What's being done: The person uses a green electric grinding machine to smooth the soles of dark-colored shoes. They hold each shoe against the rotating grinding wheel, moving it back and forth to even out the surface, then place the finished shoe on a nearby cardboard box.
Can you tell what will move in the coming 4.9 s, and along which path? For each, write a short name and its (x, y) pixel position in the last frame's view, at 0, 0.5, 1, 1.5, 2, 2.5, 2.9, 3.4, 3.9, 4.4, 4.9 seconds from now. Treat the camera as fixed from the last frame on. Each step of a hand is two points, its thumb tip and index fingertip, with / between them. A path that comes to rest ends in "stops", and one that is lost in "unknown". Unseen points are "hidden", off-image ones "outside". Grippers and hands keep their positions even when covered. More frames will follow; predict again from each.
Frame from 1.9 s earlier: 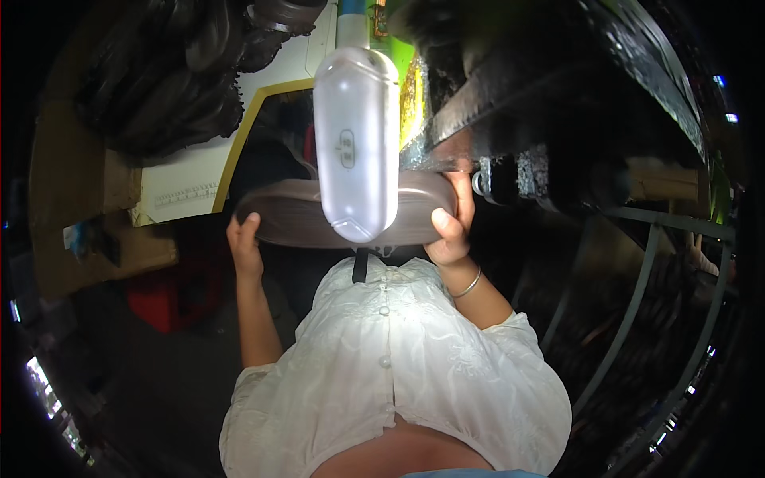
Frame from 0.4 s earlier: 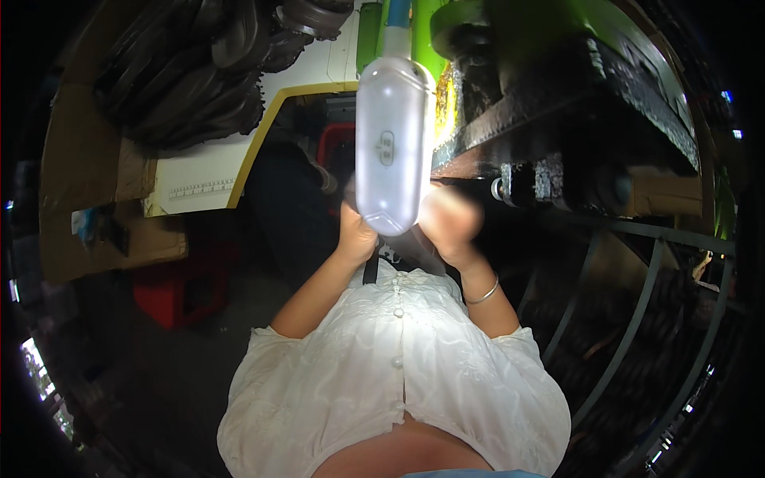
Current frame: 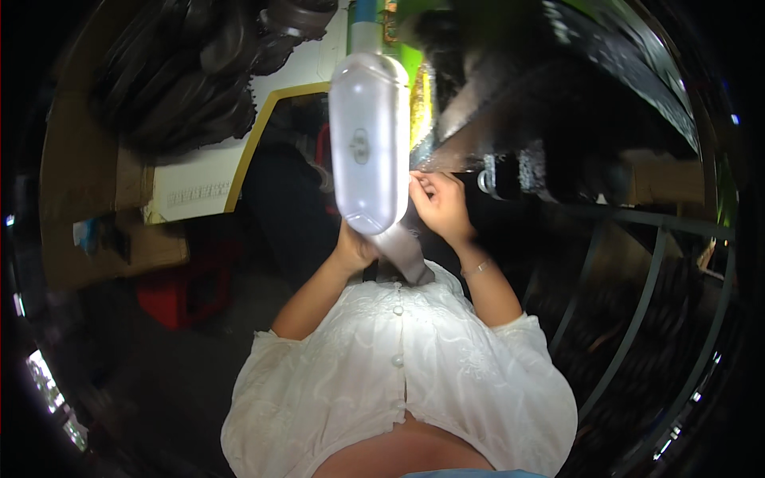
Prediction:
dark brown shoe sole: (394, 239) (421, 192) (623, 130) (616, 185) (616, 185) (616, 185) (616, 185) hidden hidden hidden hidden
dark brown shoe sole: (227, 38) (226, 33) (225, 28) (225, 23) (202, 260) (425, 223) (446, 218) (453, 225) (466, 210) (422, 210) (373, 222)
left hand: (371, 220)/(382, 209) (307, 171)/(327, 156) (358, 184)/(360, 182) (253, 63)/(233, 36) (275, 219)/(209, 201) (428, 249)/(413, 190) (473, 205)/(465, 190) (427, 209)/(431, 192) (400, 219)/(401, 195) (338, 223)/(346, 201) (274, 250)/(278, 217)
right hand: (413, 185)/(414, 181) (460, 211)/(460, 196) (621, 175)/(624, 171) (558, 168)/(570, 160) (420, 219)/(447, 171) (432, 244)/(428, 226) (385, 266)/(379, 251) (498, 261)/(497, 246) (578, 209)/(576, 181) (548, 216)/(544, 177) (479, 202)/(467, 160)

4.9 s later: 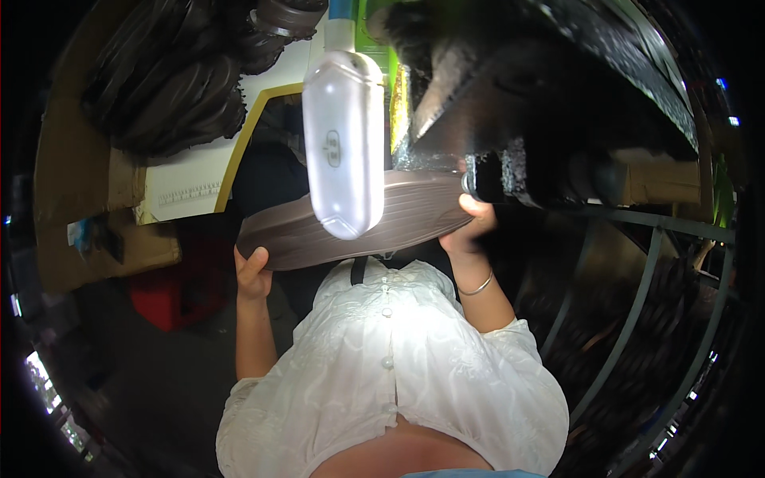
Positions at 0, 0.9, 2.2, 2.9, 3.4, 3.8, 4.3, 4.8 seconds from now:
dark brown shoe sole: (355, 221) (422, 224) (414, 203) (365, 206) (407, 218) (425, 206) (423, 234) (517, 179)
left hand: (260, 251)/(265, 218) (419, 197)/(417, 180) (330, 223)/(343, 216) (296, 226)/(296, 214) (409, 186)/(420, 200) (413, 199)/(421, 193) (418, 215)/(416, 221) (456, 232)/(460, 198)
right hand: (467, 200)/(454, 158) (431, 245)/(424, 201) (579, 157)/(548, 122) (434, 206)/(437, 167) (443, 202)/(457, 172) (439, 217)/(454, 188) (420, 246)/(439, 213) (458, 215)/(514, 184)

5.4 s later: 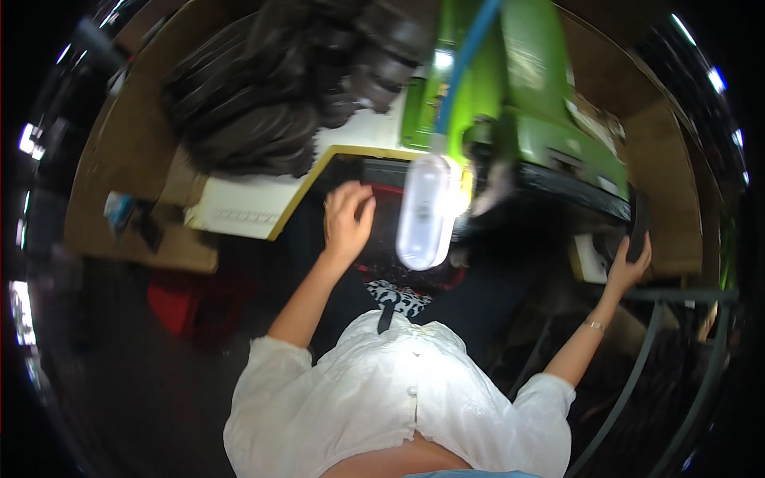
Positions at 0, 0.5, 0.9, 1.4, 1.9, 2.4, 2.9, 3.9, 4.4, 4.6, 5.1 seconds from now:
dark brown shoe sole: (637, 223) (602, 239) stops
dark brown shoe sole: (261, 134) (262, 141) (419, 260) (450, 282) (453, 282) (490, 271) (454, 264) (427, 275) (463, 282) (470, 287) (476, 271)
left hand: (371, 204)/(365, 190) (234, 160)/(239, 138) (415, 321)/(427, 304) (461, 286)/(451, 252) (462, 271)/(460, 257) (445, 278)/(442, 255) (383, 266)/(381, 244) (392, 308)/(391, 288) (464, 266)/(455, 245) (449, 268)/(444, 248) (427, 281)/(422, 262)
right hand: (629, 237)/(647, 234) (524, 245)/(529, 234) (423, 268)/(417, 250) (440, 324)/(443, 301) (435, 327)/(436, 310) (592, 269)/(600, 244) (559, 264)/(559, 239) (440, 263)/(441, 237) (437, 322)/(438, 289) (481, 327)/(480, 303) (578, 264)/(579, 242)

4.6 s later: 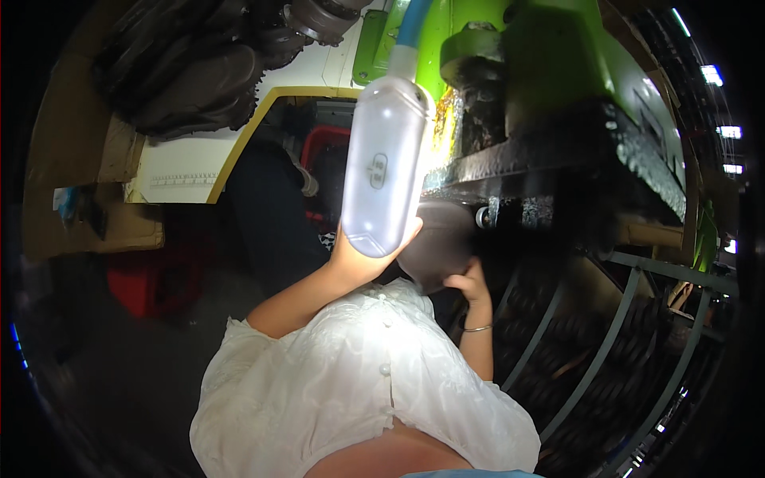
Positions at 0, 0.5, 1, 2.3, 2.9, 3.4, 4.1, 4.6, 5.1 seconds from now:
dark brown shoe sole: (436, 243) (448, 231) (445, 229) (423, 241) (474, 239) (465, 240) (450, 264) (450, 246) (424, 238)
left hand: (415, 225)/(408, 201) (388, 240)/(383, 217) (363, 242)/(359, 218) (398, 274)/(400, 251) (426, 212)/(417, 189) (395, 218)/(386, 195) (368, 211)/(366, 219) (444, 237)/(441, 207) (410, 225)/(410, 207)
right hand: (448, 283)/(445, 256) (559, 226)/(560, 203) (556, 219)/(557, 181) (403, 227)/(430, 172) (572, 235)/(559, 212) (577, 225)/(561, 197) (503, 300)/(514, 244) (456, 235)/(455, 203) (426, 235)/(426, 218)

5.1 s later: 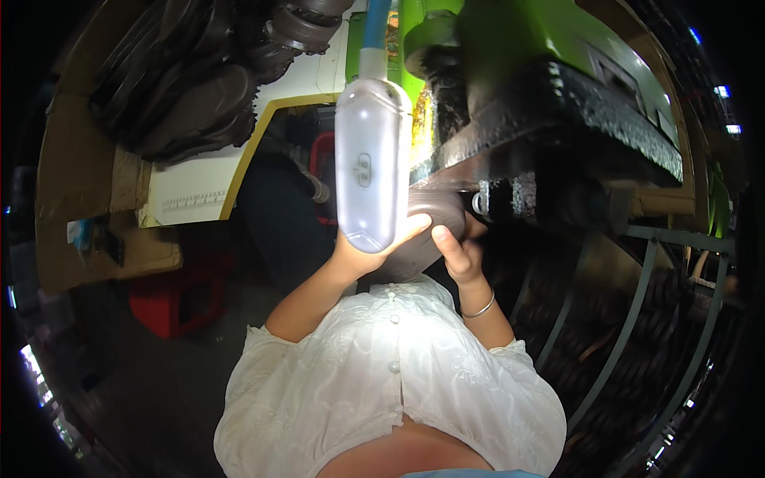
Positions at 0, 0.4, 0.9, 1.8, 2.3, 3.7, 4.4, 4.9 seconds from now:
dark brown shoe sole: (421, 233) (400, 249) (433, 224) (487, 219) (603, 173) (603, 183) stops
dark brown shoe sole: (200, 108) (200, 108) (200, 108) (200, 108) (200, 108) (439, 226) (403, 243) (424, 239)
left hand: (418, 221)/(416, 204) (390, 218)/(385, 200) (445, 218)/(434, 195) (355, 226)/(357, 215) (321, 159)/(308, 143) (461, 225)/(450, 196) (433, 250)/(422, 229) (434, 255)/(420, 220)
right hand: (434, 229)/(433, 213) (408, 223)/(411, 205) (402, 265)/(401, 243) (548, 213)/(542, 192) (558, 162)/(569, 154) (384, 272)/(377, 258) (435, 235)/(434, 214) (565, 185)/(547, 165)

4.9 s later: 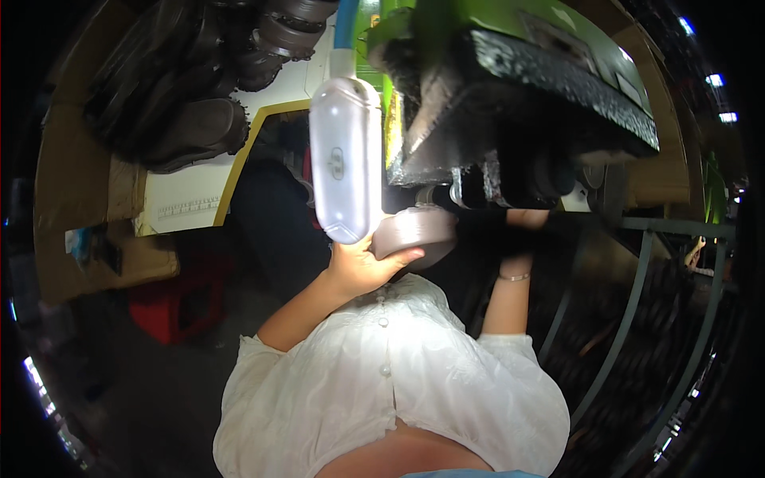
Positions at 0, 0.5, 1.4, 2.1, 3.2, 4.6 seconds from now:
dark brown shoe sole: (415, 237) (423, 228) (424, 220) (355, 236) (454, 233) (336, 218)
left hand: (424, 252)/(409, 217) (430, 220)/(422, 192) (337, 229)/(340, 212) (275, 266)/(272, 233) (401, 220)/(402, 211) (261, 232)/(259, 214)
right hand: (557, 180)/(538, 161) (388, 278)/(384, 257) (529, 218)/(534, 186) (460, 216)/(459, 163) (529, 249)/(523, 228) (417, 219)/(425, 178)

